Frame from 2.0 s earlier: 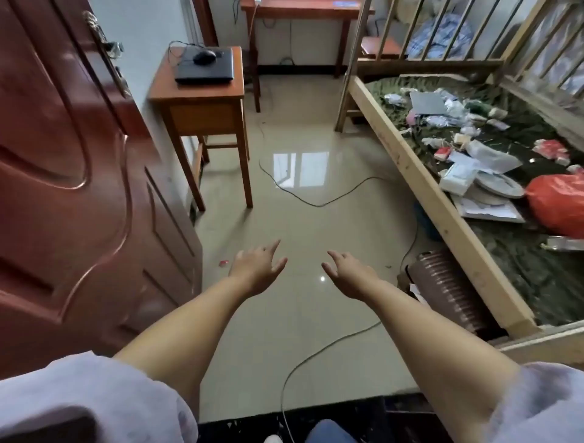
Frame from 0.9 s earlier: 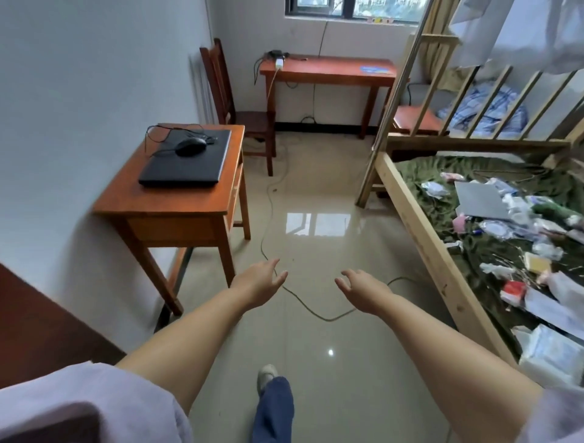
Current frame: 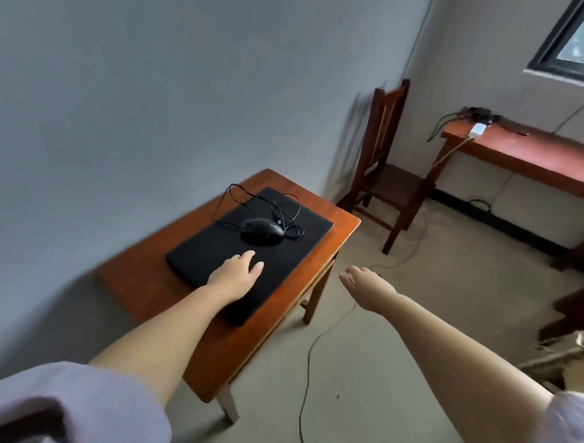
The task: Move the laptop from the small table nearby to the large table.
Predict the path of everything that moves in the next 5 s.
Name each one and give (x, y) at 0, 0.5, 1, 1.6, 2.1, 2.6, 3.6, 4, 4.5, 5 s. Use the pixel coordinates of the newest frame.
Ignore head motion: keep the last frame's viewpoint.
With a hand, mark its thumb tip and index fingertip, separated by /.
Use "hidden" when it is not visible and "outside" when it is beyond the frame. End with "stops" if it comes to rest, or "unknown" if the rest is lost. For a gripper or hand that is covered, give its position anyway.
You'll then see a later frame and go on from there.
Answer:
black laptop: (248, 254) (248, 254) (263, 253) (266, 225) (353, 202) (478, 219) (572, 177) outside (578, 157) (574, 159)
black wired mouse: (262, 230) (262, 230) (262, 230) (273, 203) (365, 186) (497, 208) outside outside outside outside
mouse cable with USB plug: hidden (280, 221) (280, 221) (292, 200) (387, 193) (521, 223) outside outside outside outside
left hand: (260, 260)/(252, 250) (199, 253)/(182, 254) (195, 261)/(176, 288) (196, 212)/(183, 239) (305, 165)/(288, 182) (438, 174)/(414, 185) (540, 146)/(517, 155) (549, 141)/(529, 150) (544, 138)/(526, 146) (540, 142)/(521, 147)
right hand: (342, 273)/(347, 272) (300, 210)/(302, 211) (286, 200)/(297, 205) (302, 180)/(311, 192) (410, 181)/(414, 198) (558, 216)/(559, 238) outside outside outside outside

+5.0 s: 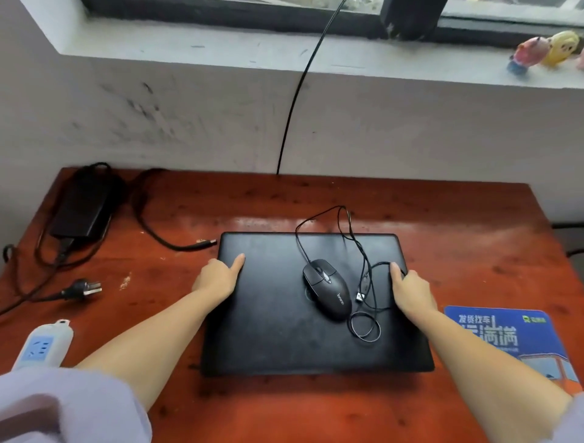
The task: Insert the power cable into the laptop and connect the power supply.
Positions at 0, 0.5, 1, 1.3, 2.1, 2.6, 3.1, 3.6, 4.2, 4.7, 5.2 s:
black laptop: (314, 302) (315, 303) (310, 302) (310, 302) (302, 302) (304, 294) (306, 294) (307, 294) (303, 292) (310, 297) (307, 298)
black charger cable with barrel connector: (204, 245) (204, 245) (204, 245) (207, 244) (199, 246) (208, 226) (215, 224) (211, 217) (218, 221) (217, 238) (200, 246)
left hand: (240, 255)/(213, 272) (241, 257)/(211, 271) (210, 271)/(207, 272) (206, 252)/(208, 236) (201, 242)/(208, 237) (208, 227)/(214, 227) (217, 224)/(224, 221) (213, 217)/(221, 214) (219, 221)/(227, 219) (223, 239)/(220, 236) (200, 256)/(203, 239)
right hand: (394, 264)/(407, 282) (393, 266)/(410, 279) (273, 219)/(272, 208) (237, 232)/(246, 234) (225, 222)/(239, 242) (246, 190)/(256, 212) (245, 190)/(261, 211) (247, 186)/(260, 209) (244, 193)/(255, 213) (237, 220)/(249, 235) (229, 234)/(227, 225)

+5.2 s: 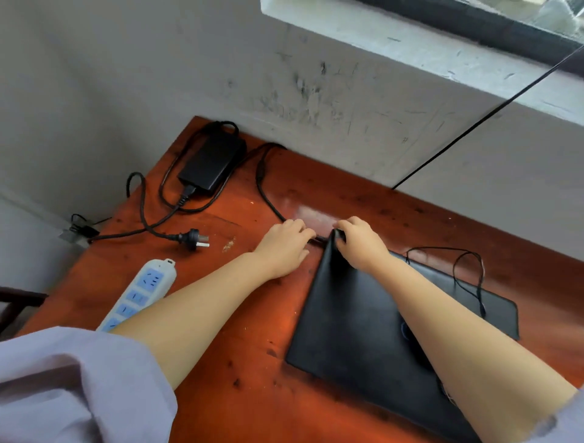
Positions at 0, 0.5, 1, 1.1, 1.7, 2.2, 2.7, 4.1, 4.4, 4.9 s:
black laptop: (401, 333) (382, 321) stops
black power cord with three-pin plug: (192, 240) (192, 239) (191, 233) (178, 236) (156, 265) (148, 267) (145, 268) (135, 278) (133, 280) (131, 288)
left hand: (309, 249)/(313, 231) (163, 285)/(142, 261) (167, 293)/(140, 271) (165, 292)/(138, 271) (160, 295)/(133, 277) (159, 295)/(133, 279) stops
right hand: (338, 236)/(336, 225) (185, 234)/(189, 227) (180, 229)/(184, 224) (166, 231)/(171, 229) (159, 259)/(147, 256) (150, 264)/(140, 261) (149, 260)/(141, 257) (147, 262)/(140, 257) (148, 266)/(143, 259) (150, 275)/(150, 266)

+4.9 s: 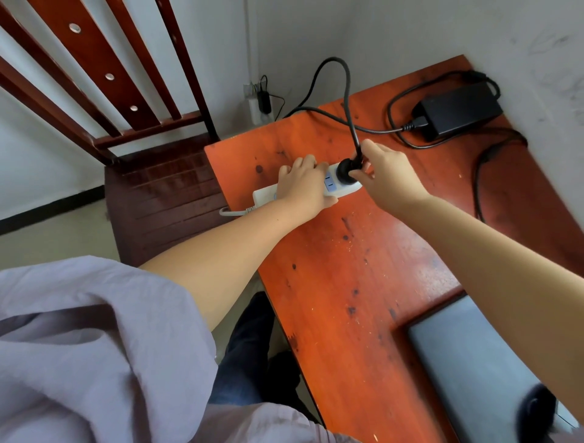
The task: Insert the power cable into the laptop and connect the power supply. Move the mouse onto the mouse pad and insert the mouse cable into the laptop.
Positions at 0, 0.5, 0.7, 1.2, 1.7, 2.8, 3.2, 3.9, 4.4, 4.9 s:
black laptop: (488, 370) (488, 370) (488, 370) (488, 370) (488, 370) (488, 370) (488, 370) (488, 370) (470, 366) (508, 405)
black wired mouse: (537, 413) hidden hidden hidden outside outside outside outside outside hidden
black power cord with three-pin plug: (349, 170) (348, 173) (355, 173) (375, 181) hidden hidden hidden hidden hidden hidden
left hand: (335, 191)/(325, 166) (336, 192)/(324, 170) (336, 189)/(326, 164) (543, 292)/(545, 278) outside/(572, 384) outside outside outside outside outside
right hand: (354, 170)/(361, 163) (352, 170)/(360, 164) (360, 178)/(363, 157) (557, 369)/(557, 353) outside outside outside outside outside outside

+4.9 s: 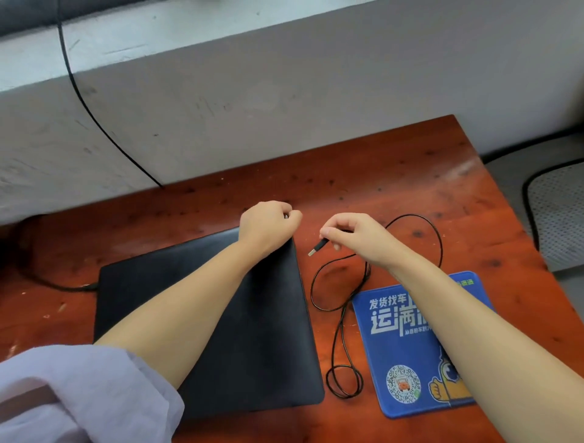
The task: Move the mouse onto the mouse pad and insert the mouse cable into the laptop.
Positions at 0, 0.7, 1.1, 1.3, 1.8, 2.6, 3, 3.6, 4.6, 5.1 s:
mouse cable with USB plug: (318, 247) (299, 246) (291, 246) (293, 243) (295, 246) (296, 243) (297, 245) (298, 247) (298, 242) (301, 247)
left hand: (292, 213)/(283, 228) (270, 202)/(264, 219) (270, 203)/(267, 219) (274, 203)/(266, 220) (278, 205)/(269, 222) (274, 203)/(269, 221) (277, 206)/(269, 223) (279, 207)/(273, 226) (279, 204)/(271, 223) (281, 208)/(272, 225)
right hand: (320, 229)/(320, 239) (304, 242)/(304, 240) (298, 239)/(287, 237) (294, 235)/(287, 235) (295, 239)/(288, 235) (294, 226)/(321, 246) (290, 226)/(301, 256) (295, 228)/(305, 255) (294, 239)/(288, 230) (299, 243)/(290, 236)

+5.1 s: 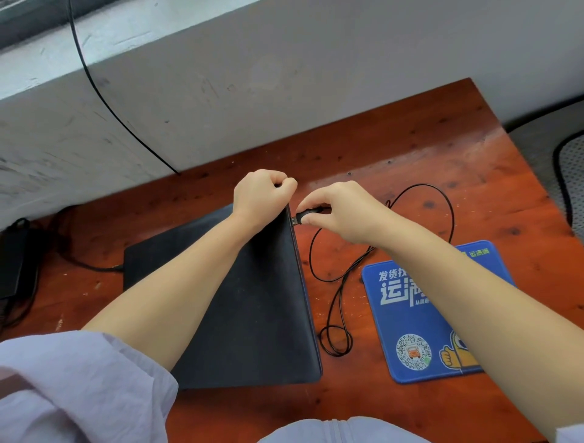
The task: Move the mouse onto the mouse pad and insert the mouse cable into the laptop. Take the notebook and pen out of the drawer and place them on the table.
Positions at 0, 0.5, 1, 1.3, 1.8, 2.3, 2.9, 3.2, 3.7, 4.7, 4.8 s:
mouse cable with USB plug: (302, 217) (298, 214) (301, 218) (300, 213) (296, 216) (297, 220) (307, 220) (307, 223) (311, 228) hidden hidden
left hand: (285, 184)/(278, 201) (280, 180)/(273, 198) (283, 183)/(278, 202) (279, 179)/(273, 196) (280, 180)/(273, 197) (284, 183)/(278, 201) (298, 200)/(291, 209) (297, 201)/(291, 195) (268, 223)/(263, 207) outside outside
right hand: (302, 215)/(294, 209) (296, 214)/(288, 203) (302, 216)/(294, 207) (304, 198)/(327, 232) (293, 198)/(325, 223) (294, 204)/(311, 229) (307, 219)/(315, 220) (309, 223)/(317, 222) (339, 214)/(340, 191) outside outside

